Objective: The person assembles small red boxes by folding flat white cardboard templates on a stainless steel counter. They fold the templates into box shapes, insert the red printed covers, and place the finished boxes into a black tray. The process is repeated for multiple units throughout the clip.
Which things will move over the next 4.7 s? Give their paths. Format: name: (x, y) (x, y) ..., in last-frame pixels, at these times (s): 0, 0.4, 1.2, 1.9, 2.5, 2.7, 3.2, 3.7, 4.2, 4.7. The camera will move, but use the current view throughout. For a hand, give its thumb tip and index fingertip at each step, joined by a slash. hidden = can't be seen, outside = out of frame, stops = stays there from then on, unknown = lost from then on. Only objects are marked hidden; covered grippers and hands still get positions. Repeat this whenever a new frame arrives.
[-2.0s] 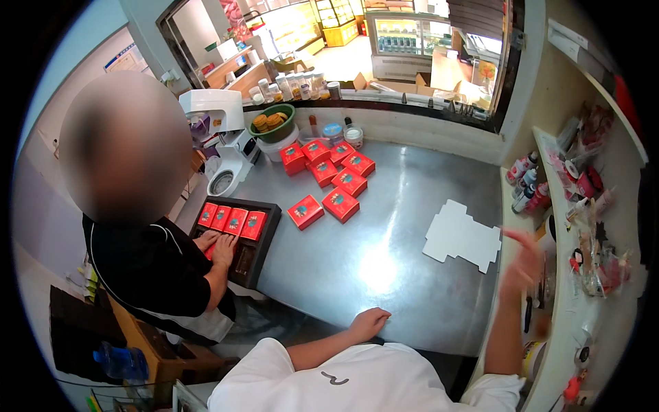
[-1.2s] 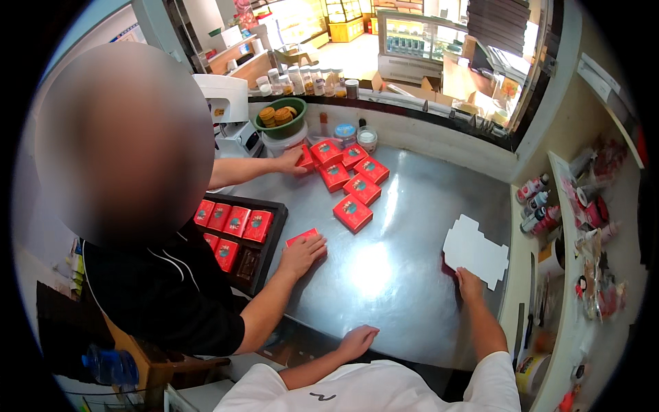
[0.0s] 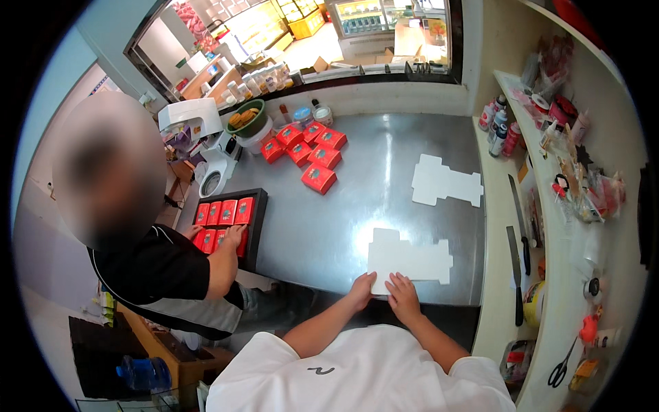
red and white cardboard box template: (408, 260) (413, 251) (412, 248) (413, 247) (416, 246) (415, 244) (407, 254) stops
left hand: (374, 273)/(380, 273) (377, 281)/(377, 265) (385, 277)/(387, 266) (386, 264)/(390, 253) (388, 273)/(390, 260) (391, 293)/(393, 269) (388, 247)/(388, 228) (387, 259)/(391, 244) (384, 237)/(387, 235) (383, 242)/(387, 236)
right hand: (391, 295)/(388, 284) (401, 287)/(400, 275) (401, 279)/(401, 268) (400, 265)/(403, 256) (402, 272)/(410, 266) (403, 254)/(411, 244) (402, 239)/(404, 228) (398, 260)/(399, 245) (400, 237)/(400, 235) (402, 244)/(402, 240)

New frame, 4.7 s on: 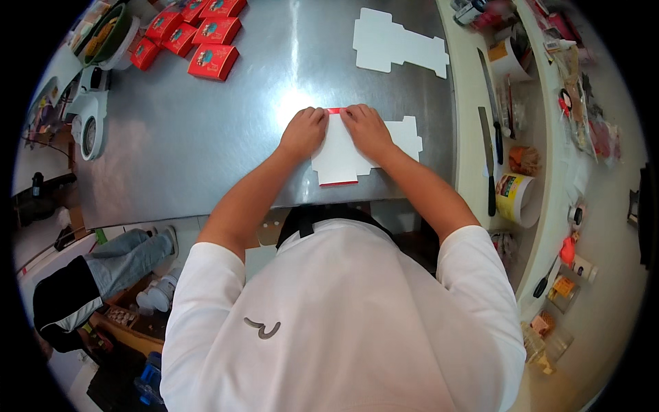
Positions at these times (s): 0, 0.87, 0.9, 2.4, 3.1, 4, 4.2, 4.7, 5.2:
red and white cardboard box template: (362, 144) (354, 155) (352, 154) (365, 141) (353, 142) (366, 134) (364, 133) (341, 138) (355, 134)
left hand: (322, 126)/(327, 117) (306, 135)/(308, 132) (309, 135)/(310, 132) (344, 169)/(340, 137) (351, 162)/(343, 124) (368, 159)/(360, 120) (366, 158)/(356, 120) (360, 157)/(355, 130) (381, 156)/(377, 120)
right hand: (349, 124)/(347, 119) (325, 122)/(325, 119) (327, 121)/(327, 118) (421, 157)/(422, 150) (363, 187)/(367, 132) (391, 150)/(387, 155) (387, 151)/(386, 150) (348, 166)/(356, 139) (410, 145)/(413, 137)

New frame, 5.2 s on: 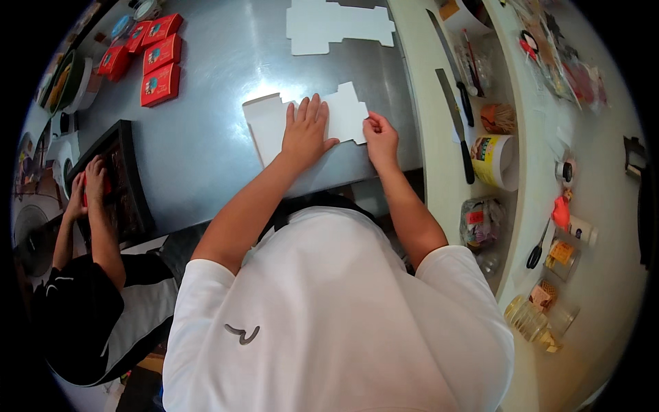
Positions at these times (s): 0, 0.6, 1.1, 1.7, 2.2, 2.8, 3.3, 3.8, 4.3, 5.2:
red and white cardboard box template: (304, 123) (289, 125) (318, 133) (318, 127) (303, 110) (310, 122) (305, 137) (306, 151) (309, 156) (311, 177)
left hand: (335, 140)/(323, 104) (333, 136)/(330, 107) (296, 118)/(293, 112) (289, 121)/(284, 118) (263, 119)/(261, 120) (276, 131)/(278, 131) (272, 143)/(269, 135) (253, 110)/(251, 105) (243, 113)/(248, 95) (256, 127)/(255, 113)
right hand: (364, 122)/(367, 113) (338, 134)/(340, 116) (365, 103)/(372, 91) (333, 123)/(336, 132) (337, 121)/(333, 115) (344, 122)/(346, 119) (327, 135)/(330, 136) (345, 101)/(341, 91) (347, 113)/(344, 100) (341, 108)/(339, 103)

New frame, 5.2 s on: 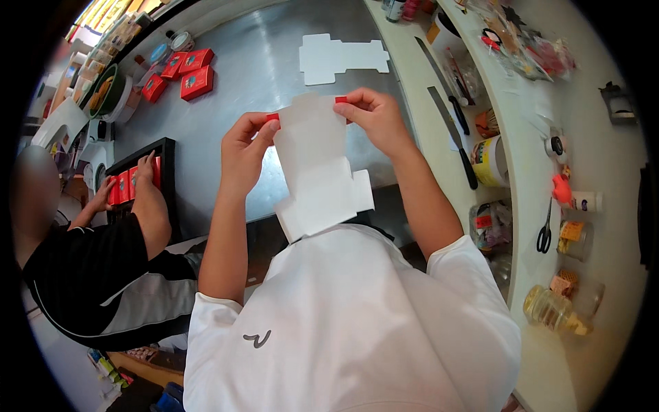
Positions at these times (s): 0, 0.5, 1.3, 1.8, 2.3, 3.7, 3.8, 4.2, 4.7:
red and white cardboard box template: (316, 165) (321, 169) (321, 113) (316, 140) (305, 145) (309, 126) (310, 125) (308, 125) (312, 130)
left hand: (273, 122)/(273, 113) (306, 129)/(307, 121) (216, 127)/(237, 116) (275, 129)/(294, 117) (292, 129)/(285, 120) (302, 105)/(293, 104) (304, 107)/(292, 105) (306, 113)/(285, 107) (309, 117)/(298, 105)
right hand: (337, 110)/(336, 108) (340, 121)/(339, 117) (407, 86)/(395, 81) (337, 123)/(335, 96) (312, 137)/(319, 106) (320, 119)/(324, 88) (321, 119)/(327, 87) (316, 122)/(330, 91) (322, 117)/(320, 99)

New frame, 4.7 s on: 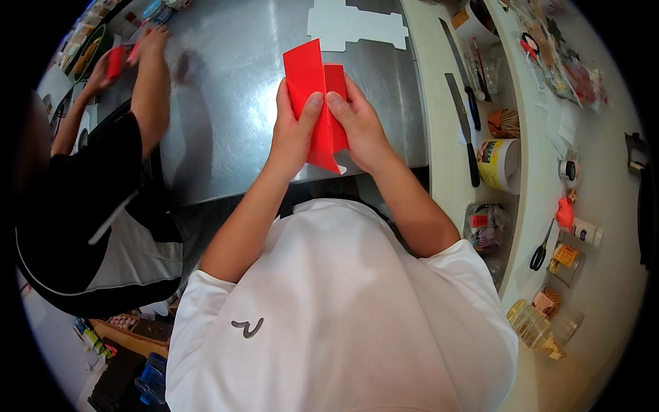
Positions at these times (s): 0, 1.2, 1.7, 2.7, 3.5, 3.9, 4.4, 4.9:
red and white cardboard box template: (316, 105) (329, 131) (311, 141) (312, 161) (271, 108) (282, 106) (302, 101) (260, 114)
left hand: (315, 91)/(302, 74) (307, 121)/(288, 92) (299, 132)/(262, 84) (301, 139)/(296, 113) (235, 111)/(231, 95) (251, 116)/(233, 105) (273, 127)/(252, 115) (233, 146)/(218, 140)
right hand: (331, 94)/(330, 71) (352, 106)/(350, 87) (321, 104)/(305, 88) (326, 130)/(314, 112) (321, 111)/(330, 82) (327, 109)/(326, 88) (342, 109)/(334, 85) (281, 123)/(282, 93)

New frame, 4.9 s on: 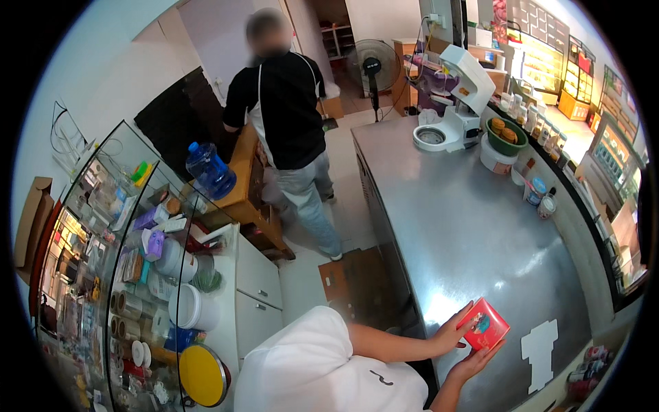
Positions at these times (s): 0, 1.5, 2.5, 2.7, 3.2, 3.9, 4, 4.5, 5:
red and white cardboard box template: (483, 324) (524, 212) stops
red and white cardboard box template: (540, 354) (538, 355) (486, 363) (485, 364) (490, 361) (489, 362) (489, 361) (482, 365) (478, 368)
left hand: (475, 320)/(471, 302) (459, 301)/(459, 301) (469, 341)/(475, 337) (470, 339)/(478, 334) (470, 346)/(481, 344) (447, 359)/(467, 352) (444, 359)/(465, 350) (485, 334)/(502, 329) (474, 342)/(483, 340)
right hand: (490, 348)/(502, 339) (524, 351)/(526, 350) (469, 357)/(476, 357) (471, 357)/(480, 357) (476, 355)/(482, 354) (462, 360)/(471, 363) (470, 355)/(482, 356) (490, 344)/(496, 342) (473, 353)/(483, 348)

